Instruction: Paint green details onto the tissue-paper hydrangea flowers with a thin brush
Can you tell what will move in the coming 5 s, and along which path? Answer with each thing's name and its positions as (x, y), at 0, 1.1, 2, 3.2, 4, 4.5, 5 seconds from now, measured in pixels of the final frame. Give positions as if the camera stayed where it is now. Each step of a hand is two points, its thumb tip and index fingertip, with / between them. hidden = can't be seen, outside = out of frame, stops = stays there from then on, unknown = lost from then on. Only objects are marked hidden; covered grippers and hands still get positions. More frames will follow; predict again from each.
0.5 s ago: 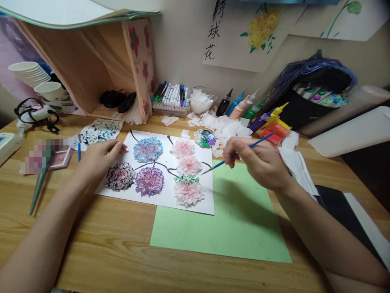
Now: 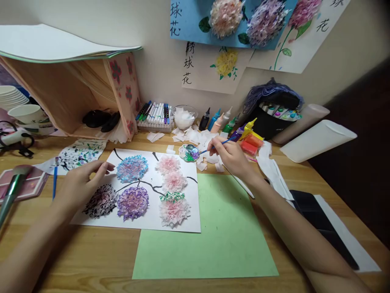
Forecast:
thin blue paintbrush: (214, 146) (208, 181) (201, 187) (222, 172) (215, 148) (217, 178) (201, 189)
left hand: (110, 167)/(113, 170) (153, 215)/(153, 222) (156, 217)/(153, 221) (154, 214)/(154, 218) (148, 205)/(152, 211) (152, 208)/(152, 215) (155, 213)/(156, 217)
right hand: (213, 138)/(210, 152) (200, 172)/(203, 192) (190, 184)/(192, 199) (214, 163)/(208, 181) (209, 142)/(207, 155) (217, 163)/(210, 183) (195, 184)/(194, 200)

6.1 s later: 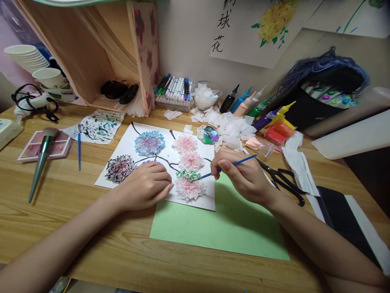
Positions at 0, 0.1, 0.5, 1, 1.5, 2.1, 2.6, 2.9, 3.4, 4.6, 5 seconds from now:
thin blue paintbrush: (224, 168) (227, 167) (241, 156) (254, 129) (251, 125) (244, 126) (237, 129) (243, 124) (244, 158) (241, 158) (248, 156)
white sheet with tissue-paper hydrangeas: (162, 164) (162, 164) (162, 164) (162, 164) (164, 167) (161, 150) (164, 150) (164, 151) hidden (164, 154) (165, 157)
left hand: (172, 185)/(171, 189) (172, 186)/(171, 189) (171, 185)/(172, 188) (112, 134)/(115, 136) (124, 141)/(120, 143) (124, 135)/(119, 142) (127, 138)/(121, 144) (129, 137)/(123, 143) unknown
right hand: (223, 160)/(216, 178) (223, 159)/(217, 177) (240, 143)/(225, 163) (259, 113)/(238, 132) (257, 110)/(241, 127) (246, 116)/(234, 129) (233, 123)/(222, 133) (246, 116)/(232, 128) (236, 151)/(227, 168) (235, 152)/(226, 168) (244, 147)/(233, 165)

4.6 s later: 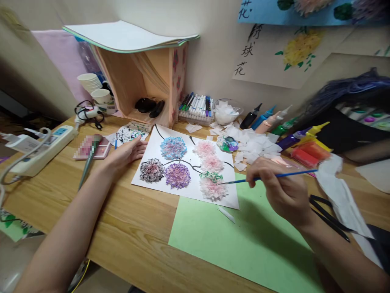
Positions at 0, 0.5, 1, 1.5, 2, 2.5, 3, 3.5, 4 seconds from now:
thin blue paintbrush: (267, 177) (275, 176) (282, 174) (279, 173) (265, 170) (257, 170) stops
left hand: (143, 137)/(151, 146) (145, 142)/(152, 141) (150, 147)/(153, 141) (136, 133)/(143, 131) (225, 231)/(228, 224) (219, 225)/(226, 221) stops
right hand: (260, 170)/(250, 185) (270, 167)/(257, 183) (270, 165)/(258, 181) (270, 164)/(257, 181) (266, 159)/(252, 177) (255, 159)/(244, 178) (253, 159)/(243, 177) (257, 157)/(247, 177) (254, 157)/(244, 177)

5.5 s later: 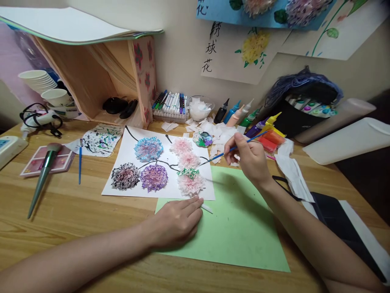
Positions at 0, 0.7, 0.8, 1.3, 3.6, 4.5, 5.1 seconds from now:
thin blue paintbrush: (233, 149) (230, 142) (229, 143) (233, 156) (230, 165) (232, 166) (228, 163)
left hand: (196, 219)/(202, 214) (194, 218)/(202, 215) (194, 218)/(203, 215) (196, 218)/(204, 216) (128, 138)/(131, 142) stops
right hand: (237, 132)/(224, 153) (225, 138)/(217, 147) (226, 137)/(217, 145) (233, 155)/(225, 156) (232, 161)/(227, 165) (232, 162)/(228, 167) (230, 159)/(225, 163)

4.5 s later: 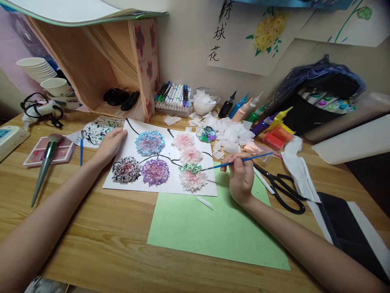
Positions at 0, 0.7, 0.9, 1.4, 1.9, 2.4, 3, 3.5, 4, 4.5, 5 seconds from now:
thin blue paintbrush: (236, 162) (232, 159) (232, 159) (243, 140) (234, 142) (236, 144) (229, 154) (227, 155) (227, 154) (226, 153) (240, 143)
right hand: (237, 158)/(232, 163) (235, 155)/(229, 159) (235, 155)/(230, 159) (241, 138)/(232, 138) (230, 141)/(220, 141) (235, 142)/(231, 144) (228, 150)/(226, 156) (227, 150)/(225, 156) (227, 149)/(223, 155) (228, 148)/(223, 155) (238, 141)/(233, 144)

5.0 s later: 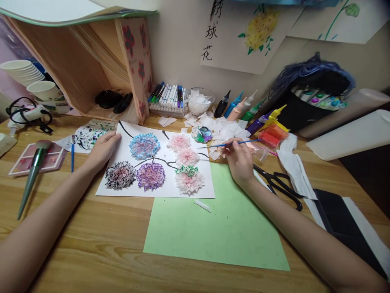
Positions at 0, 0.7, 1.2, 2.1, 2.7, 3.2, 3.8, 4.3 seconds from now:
thin blue paintbrush: (235, 143) (231, 139) (230, 150) (224, 155) (225, 156) (239, 144) (240, 140) (232, 156)
right hand: (234, 141)/(228, 144) (232, 138)/(221, 139) (232, 145)/(225, 151) (227, 149)/(221, 156) (230, 149)/(224, 158) (236, 143)/(227, 146) (238, 138)/(228, 140) (231, 155)/(229, 159)

